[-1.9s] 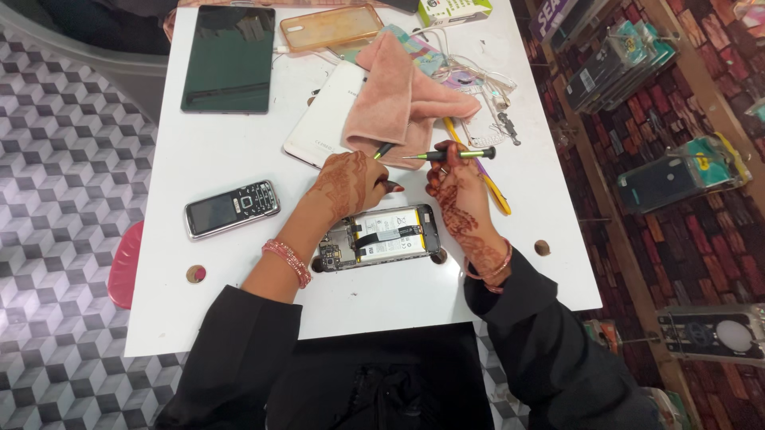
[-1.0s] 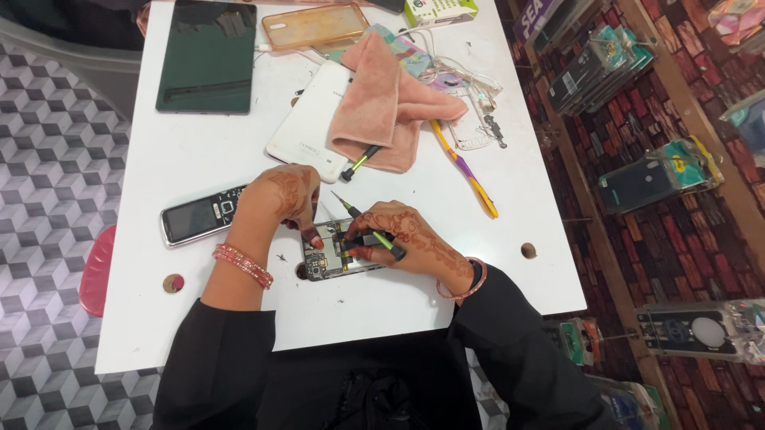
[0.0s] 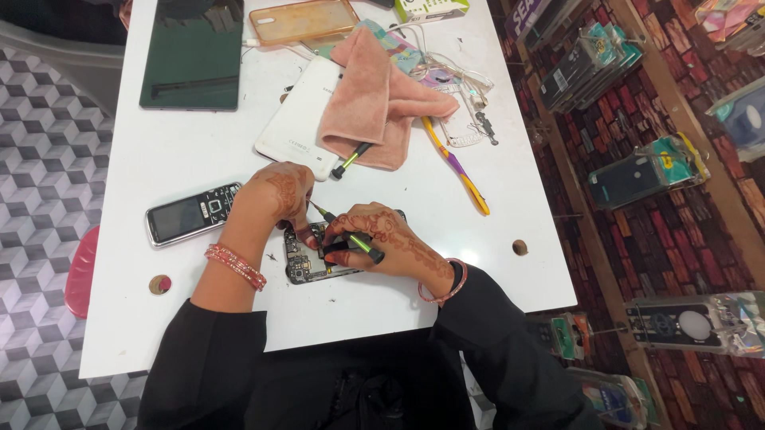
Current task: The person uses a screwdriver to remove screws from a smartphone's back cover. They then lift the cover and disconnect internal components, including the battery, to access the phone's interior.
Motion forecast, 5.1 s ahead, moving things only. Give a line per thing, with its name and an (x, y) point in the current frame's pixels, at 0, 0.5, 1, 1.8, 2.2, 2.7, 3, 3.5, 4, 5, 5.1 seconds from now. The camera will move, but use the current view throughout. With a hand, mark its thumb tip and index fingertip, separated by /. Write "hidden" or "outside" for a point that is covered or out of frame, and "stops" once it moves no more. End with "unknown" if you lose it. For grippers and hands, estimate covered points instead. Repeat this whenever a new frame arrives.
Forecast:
green and black screwdriver: (347, 232) (353, 229) (356, 230) (355, 233) (350, 237) (350, 232) (349, 234) (348, 238) (345, 239) (347, 216) (348, 214)
left hand: (304, 247)/(299, 202) (317, 244)/(306, 215) (315, 247)/(302, 218) (316, 247)/(304, 215) (316, 246)/(302, 216) (316, 245)/(303, 215) (317, 246)/(303, 215) (318, 244)/(304, 212) (318, 244)/(304, 212) (306, 241)/(290, 204) (307, 241)/(291, 205)
right hand: (333, 262)/(329, 241) (343, 261)/(332, 234) (343, 262)/(336, 239) (341, 261)/(336, 243) (342, 262)/(330, 242) (337, 259)/(327, 239) (339, 258)/(327, 238) (341, 259)/(329, 246) (346, 259)/(328, 251) (330, 254)/(333, 217) (331, 254)/(334, 215)

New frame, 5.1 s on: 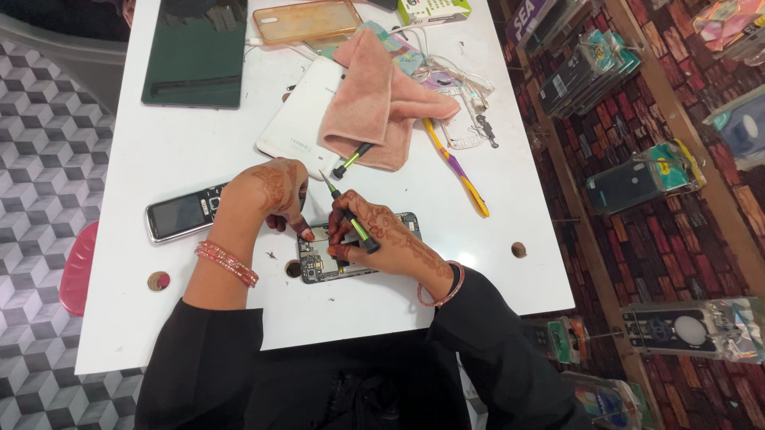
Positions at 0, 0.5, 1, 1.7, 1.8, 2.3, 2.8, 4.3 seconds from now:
black tablet: (195, 50) (195, 50) (199, 43) (179, 105) (182, 104) (185, 108) (190, 104) (195, 50)
left hand: (307, 240)/(291, 203) (219, 112)/(212, 109) (246, 100)/(133, 56) (242, 95)/(127, 51) (245, 93)/(135, 48) (249, 78)/(163, 44) (213, 143)/(127, 72) (191, 135)/(161, 89)
right hand: (331, 253)/(335, 214) (332, 254)/(334, 203) (331, 249)/(333, 197) (330, 248)/(328, 198) (328, 247)/(328, 199) (331, 244)/(328, 205) stops

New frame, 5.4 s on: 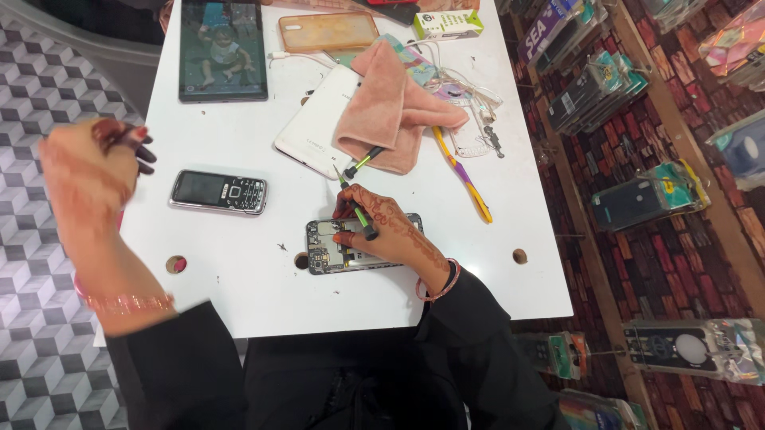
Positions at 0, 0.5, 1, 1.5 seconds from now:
green and black screwdriver: (356, 207) (357, 211) (389, 221) (371, 222)
left hand: (133, 142)/(130, 138) (322, 263)/(322, 241) (335, 272)/(334, 248) (346, 279)/(335, 253)
right hand: (335, 241)/(339, 208) (341, 230)/(340, 213) (372, 228)/(365, 221) (362, 236)/(345, 220)

